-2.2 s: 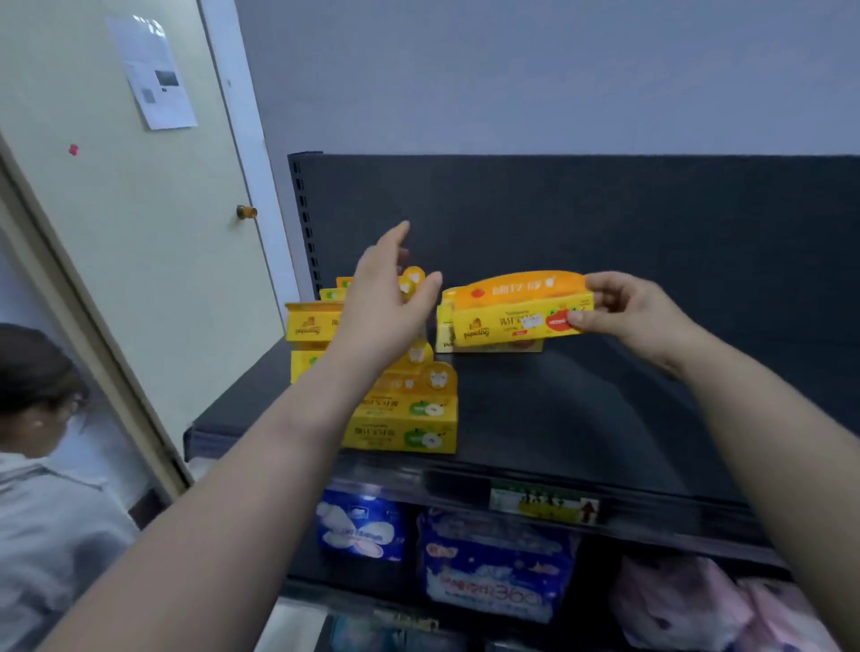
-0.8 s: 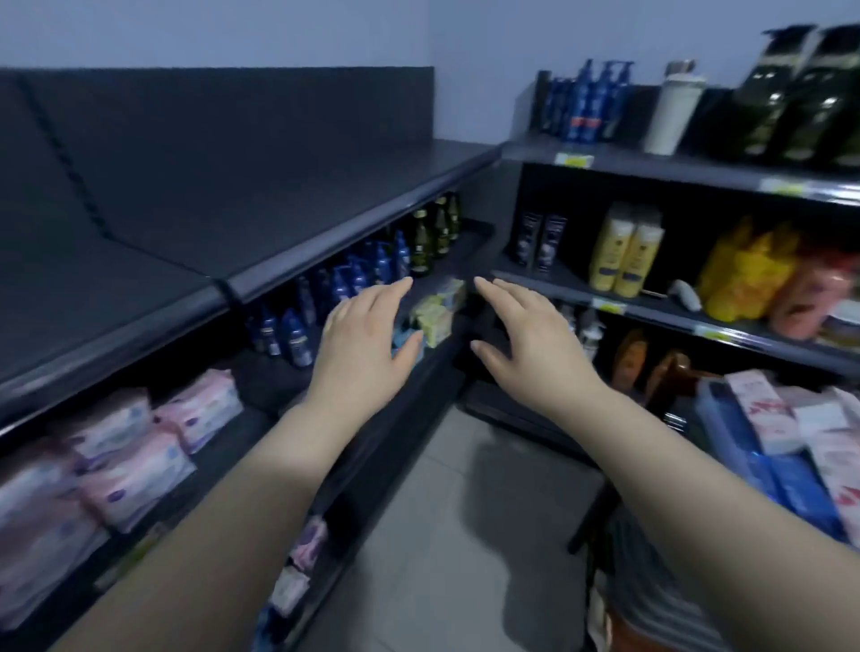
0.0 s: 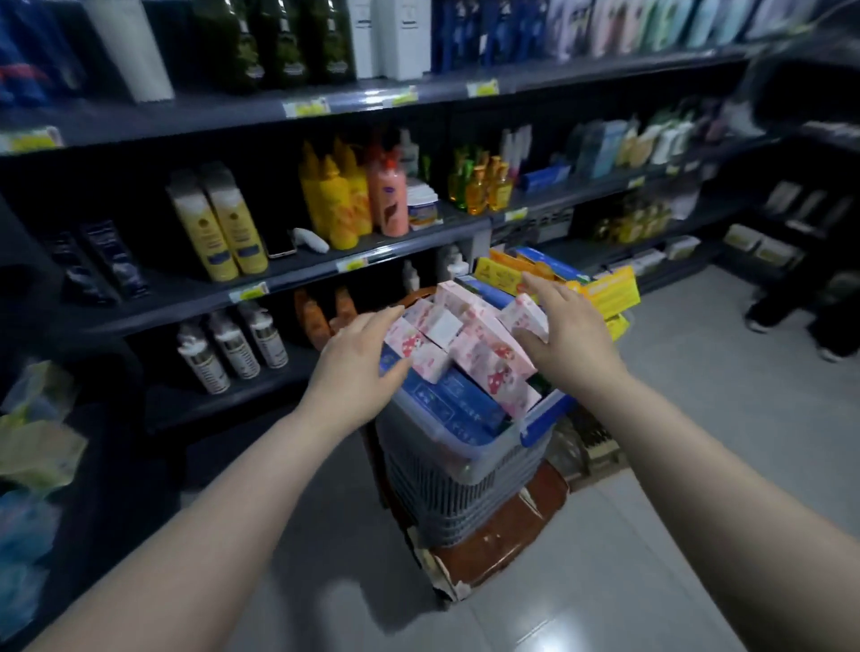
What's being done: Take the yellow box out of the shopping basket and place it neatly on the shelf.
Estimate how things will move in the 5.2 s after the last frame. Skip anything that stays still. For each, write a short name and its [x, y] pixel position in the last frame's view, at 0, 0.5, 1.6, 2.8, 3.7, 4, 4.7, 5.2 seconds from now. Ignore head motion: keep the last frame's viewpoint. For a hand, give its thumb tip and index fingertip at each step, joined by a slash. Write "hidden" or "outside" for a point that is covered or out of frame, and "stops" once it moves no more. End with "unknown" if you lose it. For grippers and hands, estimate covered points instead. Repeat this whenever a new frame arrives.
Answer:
orange-yellow apple toothpaste box: hidden [532, 262] [490, 223] [36, 437] hidden hidden hidden hidden
orange-yellow strawberry toothpaste box: hidden [577, 305] [535, 266] [271, 288] hidden hidden hidden hidden
left hand: [409, 358]/[399, 307] [516, 293]/[514, 253] [479, 240]/[477, 220] outside unknown
right hand: [514, 326]/[525, 271] [602, 294]/[600, 258] [538, 254]/[539, 245] [315, 221]/[291, 226] unknown

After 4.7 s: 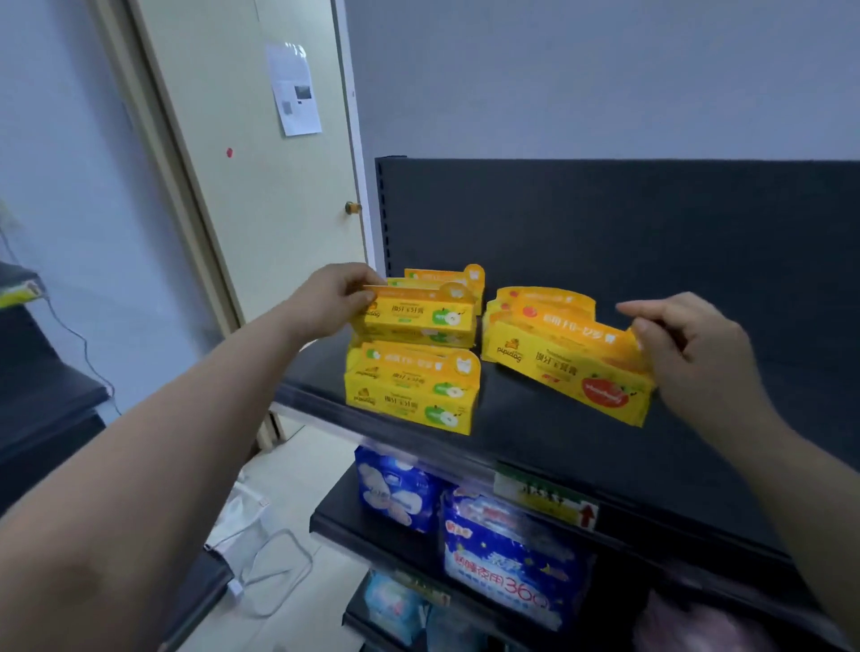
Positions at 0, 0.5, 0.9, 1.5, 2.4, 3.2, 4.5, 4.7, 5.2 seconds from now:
orange-yellow apple toothpaste box: [417, 315] [421, 328] [399, 326] stops
orange-yellow strawberry toothpaste box: [568, 358] [542, 373] [534, 376] stops
left hand: [371, 293]/[384, 294] [417, 313]/[426, 291] [629, 344]/[639, 300] unknown
right hand: [644, 319]/[620, 306] [577, 345]/[564, 340] [699, 365]/[706, 309] unknown

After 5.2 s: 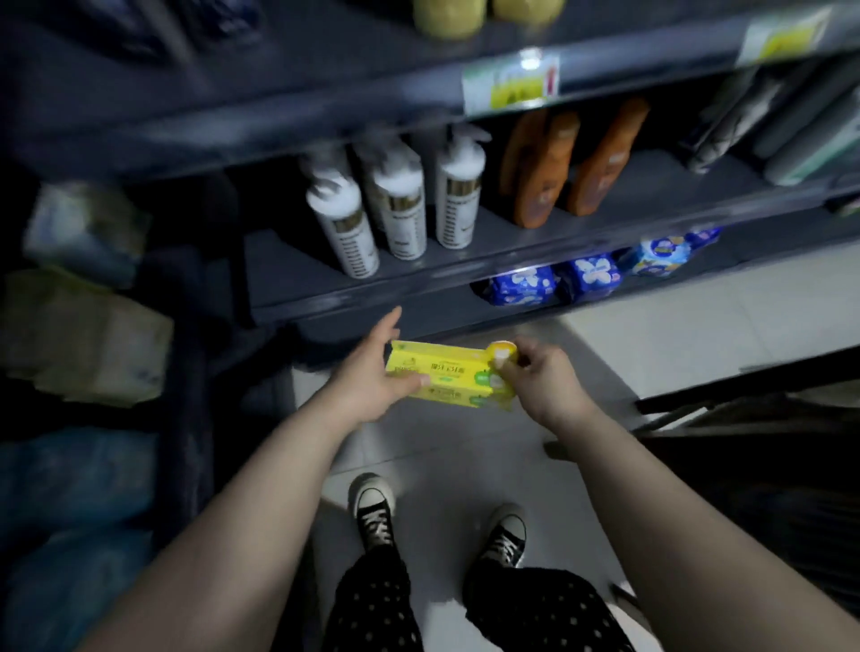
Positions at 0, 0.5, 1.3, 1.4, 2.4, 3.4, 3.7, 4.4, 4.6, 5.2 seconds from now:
pale yellow apple toothpaste box: [449, 374] [287, 583] hidden hidden hidden hidden hidden hidden hidden hidden
left hand: [426, 380]/[398, 306] outside/[68, 619] unknown
right hand: [497, 361]/[501, 369] [550, 435]/[480, 387] unknown

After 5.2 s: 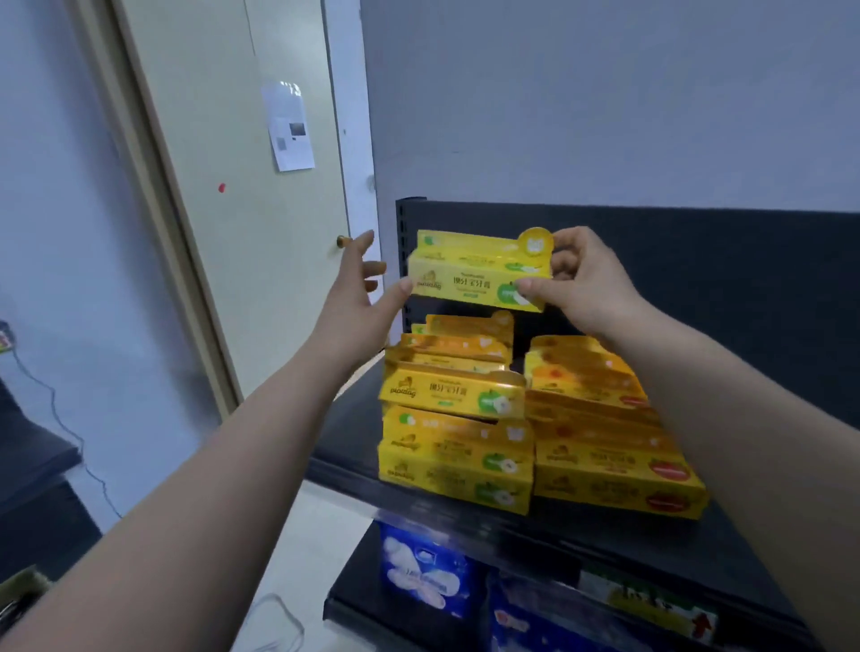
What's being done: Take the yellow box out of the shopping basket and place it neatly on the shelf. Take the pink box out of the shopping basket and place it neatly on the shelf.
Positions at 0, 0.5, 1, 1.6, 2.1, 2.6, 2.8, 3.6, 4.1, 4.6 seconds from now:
pale yellow apple toothpaste box: [478, 273] [464, 315] [469, 321] stops
left hand: [410, 276]/[379, 233] [420, 297]/[429, 277] outside/[841, 365] unknown
right hand: [514, 285]/[538, 248] [509, 326]/[528, 275] outside unknown

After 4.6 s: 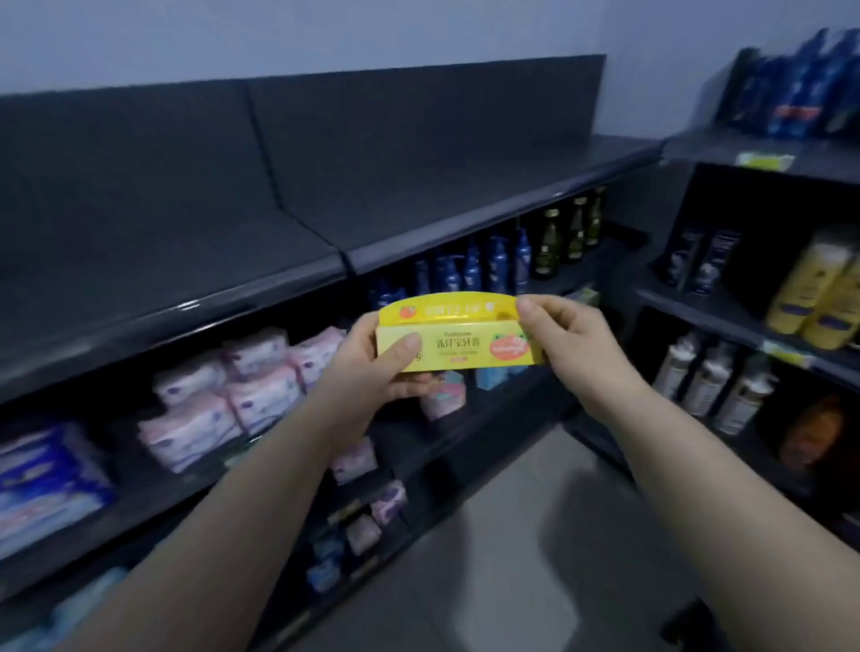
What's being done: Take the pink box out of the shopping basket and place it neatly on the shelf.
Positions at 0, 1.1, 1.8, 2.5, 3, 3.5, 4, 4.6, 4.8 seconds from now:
pale yellow strawberry toothpaste box: [457, 333] outside outside stops
left hand: [415, 339]/[414, 326] outside outside [486, 360]/[484, 303] outside outside outside outside outside
right hand: [515, 302]/[504, 305] outside [13, 313]/[21, 255] [547, 384]/[572, 313] outside outside outside outside outside

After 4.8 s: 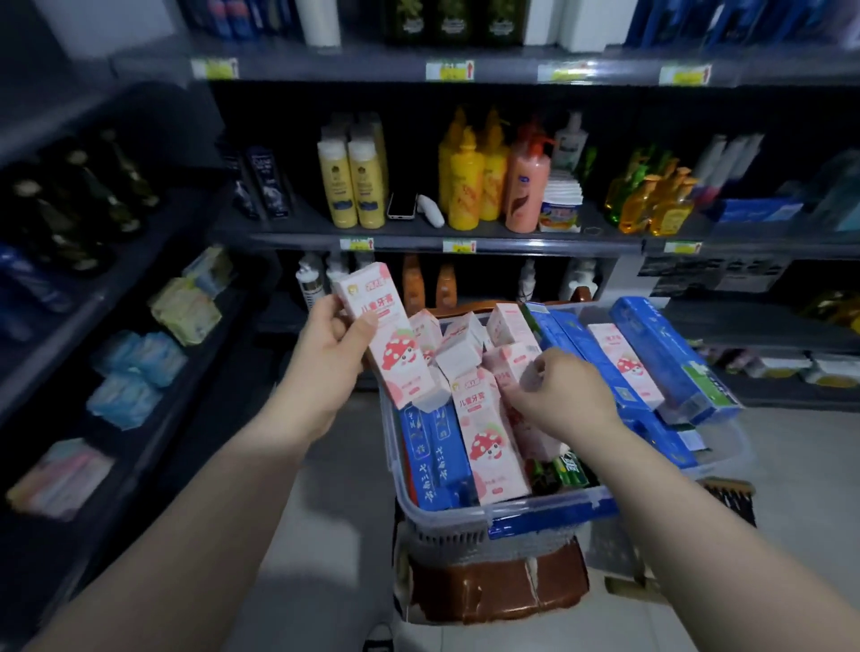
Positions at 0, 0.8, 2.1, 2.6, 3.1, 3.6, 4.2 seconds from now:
pink toothpaste box: [387, 335] outside hidden hidden hidden hidden hidden
pink toothpaste box: [524, 399] outside hidden hidden hidden hidden hidden
left hand: [369, 310]/[370, 298] outside unknown
right hand: [517, 381]/[534, 377] outside unknown

